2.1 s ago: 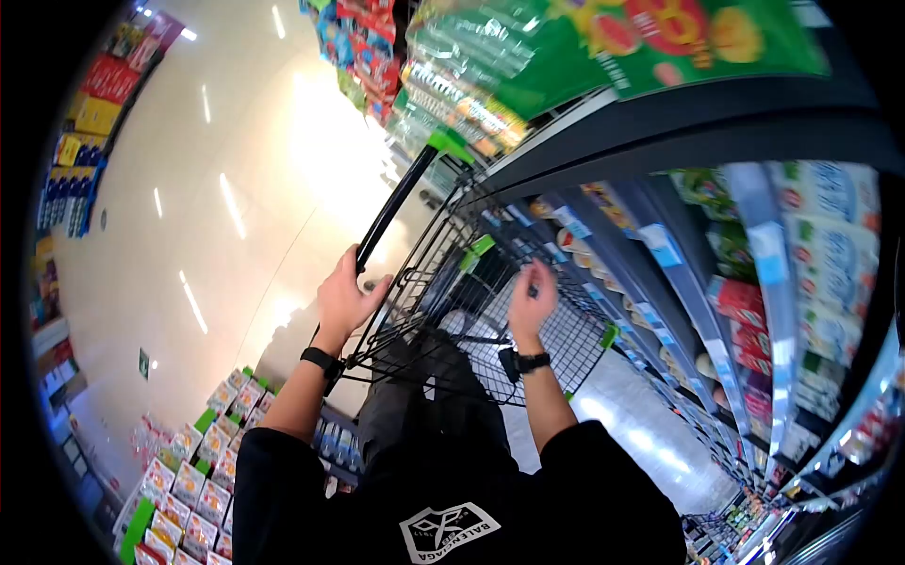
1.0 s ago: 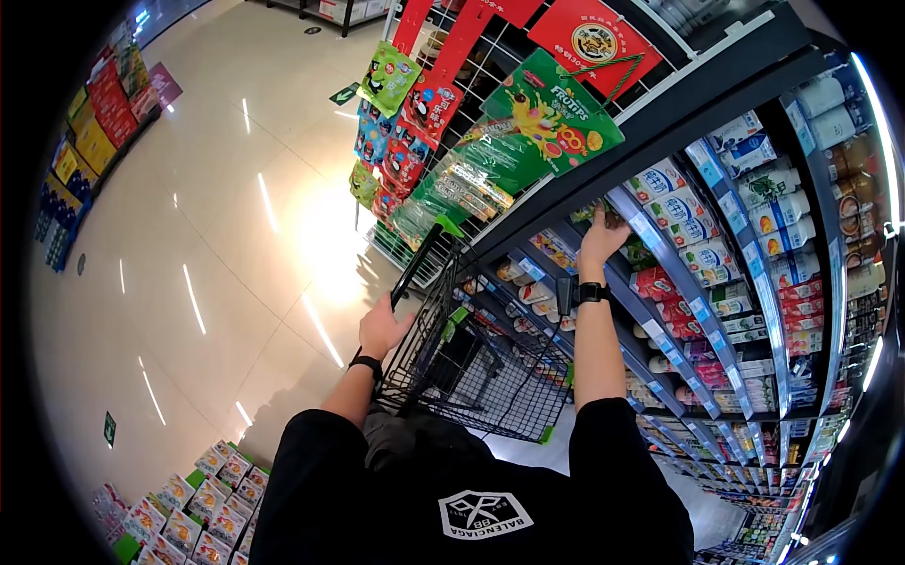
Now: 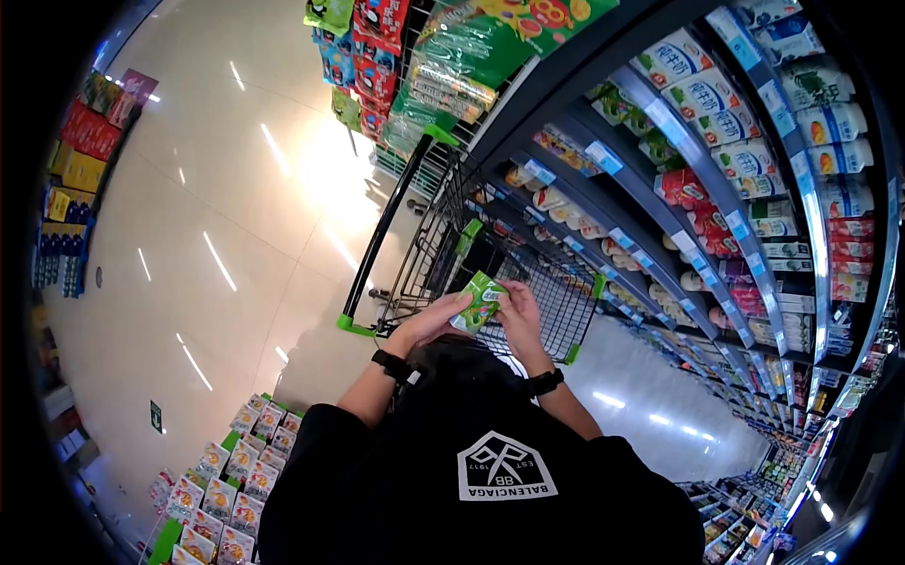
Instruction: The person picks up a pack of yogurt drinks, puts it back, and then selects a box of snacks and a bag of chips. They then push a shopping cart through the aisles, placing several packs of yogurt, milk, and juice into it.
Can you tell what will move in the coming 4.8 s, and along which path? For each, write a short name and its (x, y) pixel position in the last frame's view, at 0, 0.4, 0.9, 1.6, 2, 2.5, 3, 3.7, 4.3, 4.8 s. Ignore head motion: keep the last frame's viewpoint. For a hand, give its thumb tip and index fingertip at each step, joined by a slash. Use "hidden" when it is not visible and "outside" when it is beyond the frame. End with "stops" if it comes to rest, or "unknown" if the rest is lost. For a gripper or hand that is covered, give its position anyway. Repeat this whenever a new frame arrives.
black shopping cart with green corners: (478, 261) (478, 261) (467, 251) (491, 262) (485, 272) (490, 273) (498, 282) (475, 271) (494, 289) (507, 303)
green drink carton: (478, 301) (463, 304) (456, 283) stops
red drink carton: (679, 188) (679, 188) (679, 188) (679, 188) (679, 188) (676, 187) (537, 273) (456, 296) (470, 306) (470, 306)
left hand: (471, 292)/(483, 296) (441, 278)/(440, 243) (402, 238)/(379, 224) (406, 234)/(383, 222) (405, 249)/(381, 214) (424, 277)/(394, 224) (413, 269)/(395, 232) (402, 262)/(387, 239) (411, 289)/(390, 261) (423, 301)/(409, 278)
right hand: (502, 291)/(503, 279) (473, 296)/(478, 271) (460, 270)/(460, 249) (513, 306)/(514, 298) (625, 272)/(639, 266) (683, 179)/(702, 193) (547, 281)/(569, 260) (456, 291)/(461, 275) (481, 360)/(480, 355) (512, 387)/(517, 373)

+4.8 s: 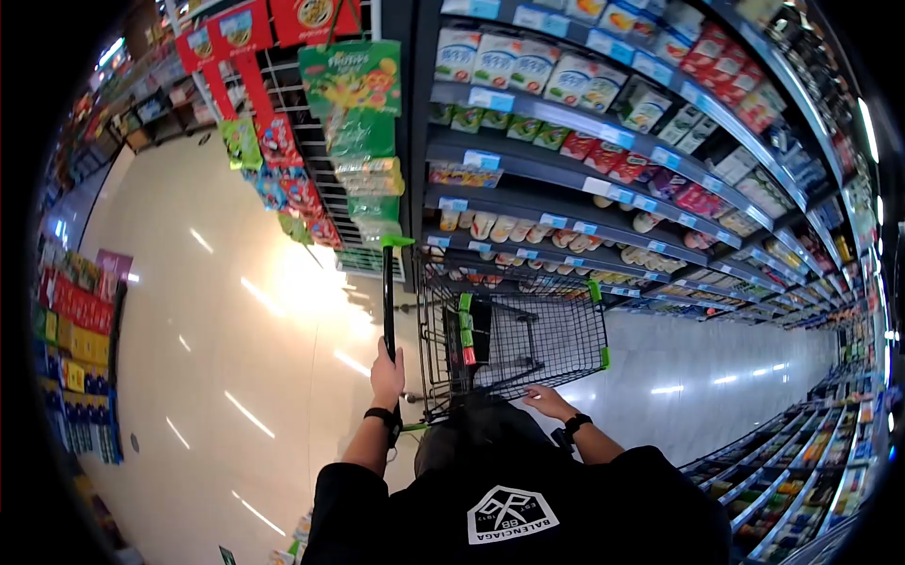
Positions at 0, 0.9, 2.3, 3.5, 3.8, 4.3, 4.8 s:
black shopping cart with green corners: (495, 332) (528, 325) (528, 325) (528, 325) (528, 325) (522, 321) (531, 315)
red drink carton: (577, 145) (577, 145) (588, 232) (501, 364) stops
red drink carton: (604, 157) (604, 157) (612, 305) (574, 358) (571, 362) (528, 307) (515, 299)
left hand: (400, 347)/(383, 334) (594, 190)/(589, 154) (591, 241)/(591, 221) (505, 366)/(491, 365) (535, 320)/(528, 320) (456, 286)/(448, 290) (456, 286)/(450, 295)
right hand: (521, 396)/(523, 384) (630, 172)/(643, 155) (623, 302)/(628, 296) (577, 356)/(588, 347) (574, 358)/(583, 350) (534, 308)/(528, 297) (526, 303)/(529, 293)

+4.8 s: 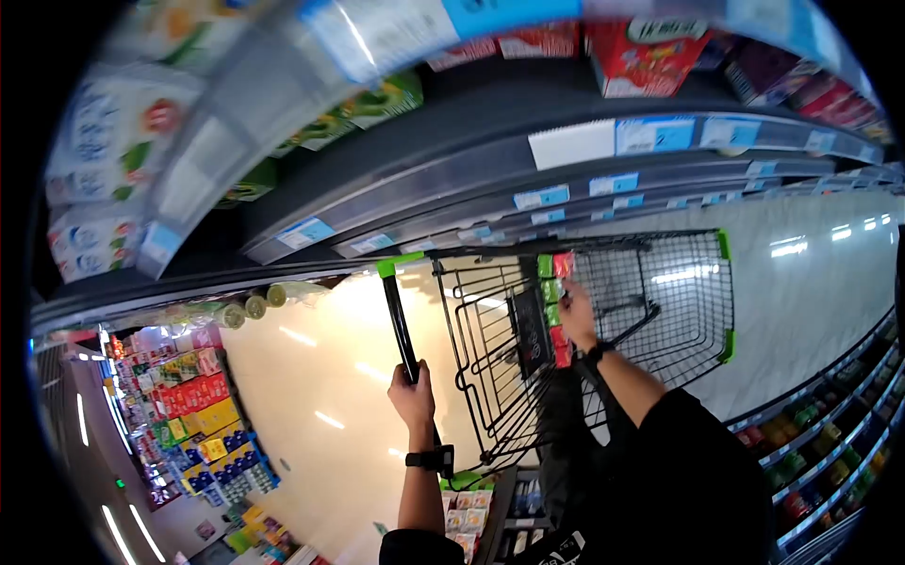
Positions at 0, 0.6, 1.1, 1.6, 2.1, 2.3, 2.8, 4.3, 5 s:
black shopping cart with green corners: (566, 325) (564, 330) (552, 333) (543, 333) (536, 336) (552, 341) (575, 376) (667, 350) (683, 346)
red drink carton: (643, 54) (646, 62) (618, 251) (575, 285) (656, 285) stops
left hand: (421, 359)/(419, 371) (420, 366)/(416, 375) (419, 366)/(415, 375) (419, 367)/(416, 375) (413, 367)/(411, 375) (412, 365)/(409, 370) (441, 422)/(425, 407) (543, 462)/(522, 458) (575, 460)/(551, 449)
right hand: (561, 298)/(564, 278) (617, 64)/(701, 7) (557, 315)/(618, 286) (563, 299)/(551, 277) (581, 345)/(577, 326) (634, 390)/(634, 374) (717, 473)/(714, 462) (807, 446)/(820, 423) (786, 67)/(808, 57)

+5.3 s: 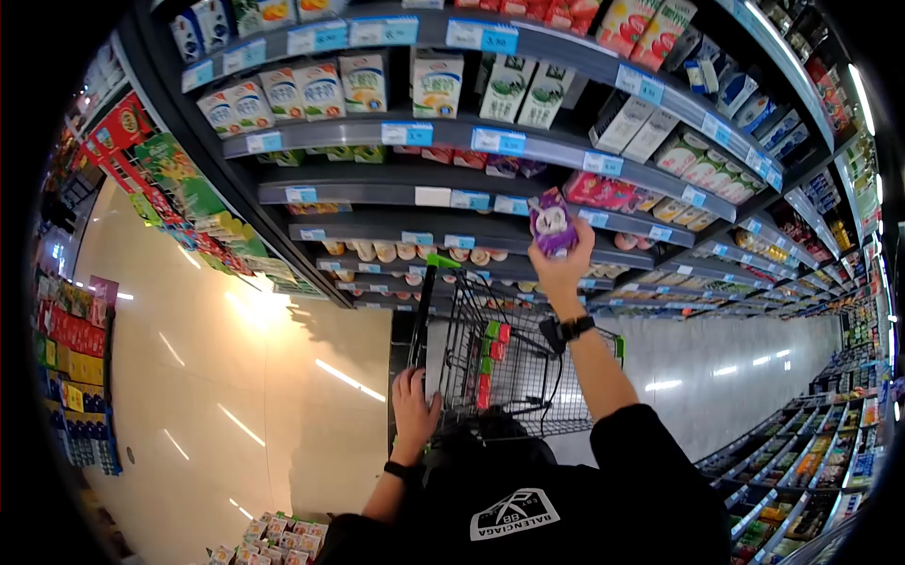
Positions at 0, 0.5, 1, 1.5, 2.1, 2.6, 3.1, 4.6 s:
purple drink carton: (553, 226) (538, 372) (500, 368) stops
pink multipack of yogurt drinks: (600, 192) (600, 192) (600, 192) (600, 192) (600, 192) (600, 192) (594, 190) (560, 181)
left hand: (434, 390)/(418, 367) (429, 351)/(420, 353) (426, 350)/(418, 355) (417, 354)/(408, 358) (423, 359)/(407, 348) (438, 394)/(425, 372) (429, 413)/(415, 391) (438, 421)/(425, 409)
right hand: (536, 238)/(570, 216) (537, 374)/(540, 353) (505, 367)/(505, 349) (536, 384)/(537, 378) (574, 413)/(578, 404) (641, 239)/(655, 222) (629, 188)/(651, 186) (612, 181)/(613, 172)

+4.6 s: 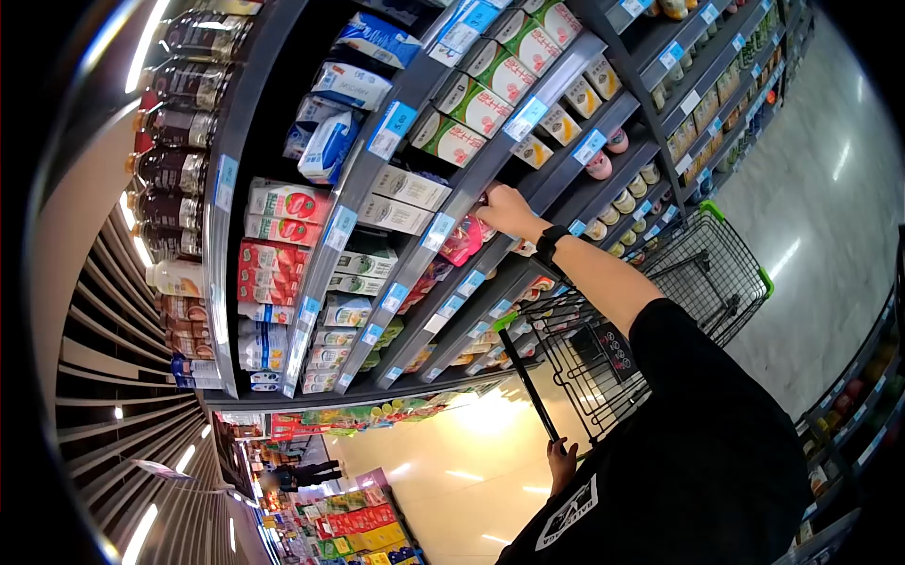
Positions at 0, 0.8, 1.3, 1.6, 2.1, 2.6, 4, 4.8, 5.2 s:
black shopping cart with green corners: (629, 325) (636, 319) (630, 329) (630, 329) (630, 329) (618, 331) (638, 336) (652, 331) (653, 330)
pink multipack of yogurt drinks: (468, 237) (555, 288) (618, 386) (640, 383) (663, 345) (673, 337) (666, 346) stops
left hand: (575, 441)/(564, 435) (570, 420)/(549, 410) (612, 398)/(607, 385) (627, 398)/(620, 381) (569, 379)/(548, 368) (544, 374)/(528, 374) (530, 394)/(518, 387) (575, 415)/(555, 404) (593, 417)/(558, 418)
right hand: (473, 209)/(475, 191) (571, 285)/(576, 263) (636, 364)/(645, 353) (638, 350)/(635, 376) (654, 348)/(659, 334) (664, 338)/(674, 327) (768, 406)/(771, 395) (768, 393)/(768, 380) (815, 380)/(815, 379)

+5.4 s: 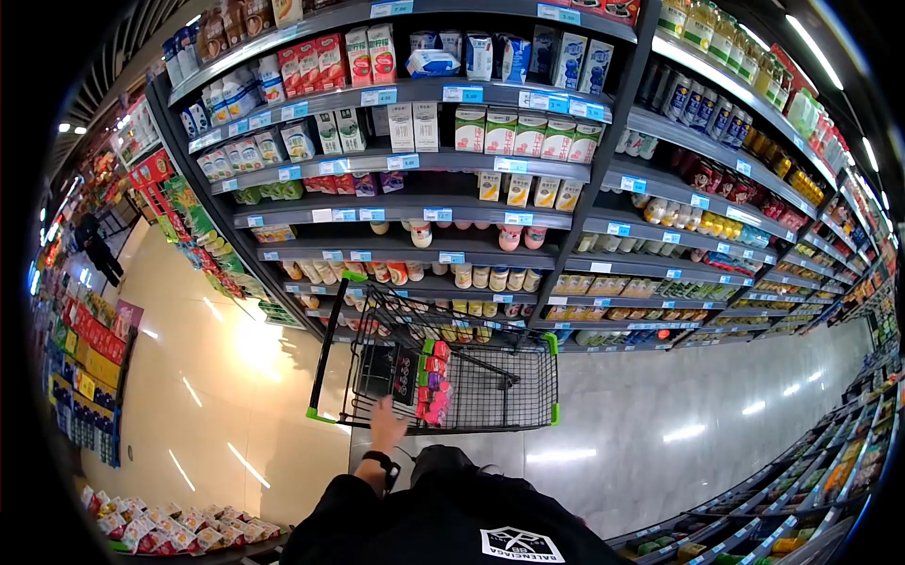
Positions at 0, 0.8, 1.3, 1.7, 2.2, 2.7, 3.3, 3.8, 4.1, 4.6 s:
white and yellow drink carton: (489, 186) (489, 186) (489, 186) (489, 186) (489, 186) (489, 186) (490, 188) (478, 202) (459, 304) (429, 387)
white and yellow drink carton: (519, 189) (519, 189) (519, 189) (519, 189) (519, 189) (519, 189) (519, 189) (519, 192) (514, 191) (501, 363)
left hand: (407, 413)/(389, 392) (441, 212)/(427, 194) (439, 160)/(432, 148) (435, 159)/(427, 146) (427, 174)/(423, 168) (424, 167)/(421, 160) (501, 181)/(481, 166) (483, 206)/(471, 191) (463, 299)/(445, 290) (431, 380)/(418, 382)
right hand: (566, 513)/(564, 513) (570, 469)/(570, 468) (571, 452)/(571, 453) (573, 464)/(573, 466) (573, 474)/(573, 475) (578, 487)/(578, 488) (579, 288)/(584, 280) (508, 184)/(525, 182) (505, 183)/(521, 179) (494, 365)/(507, 349)

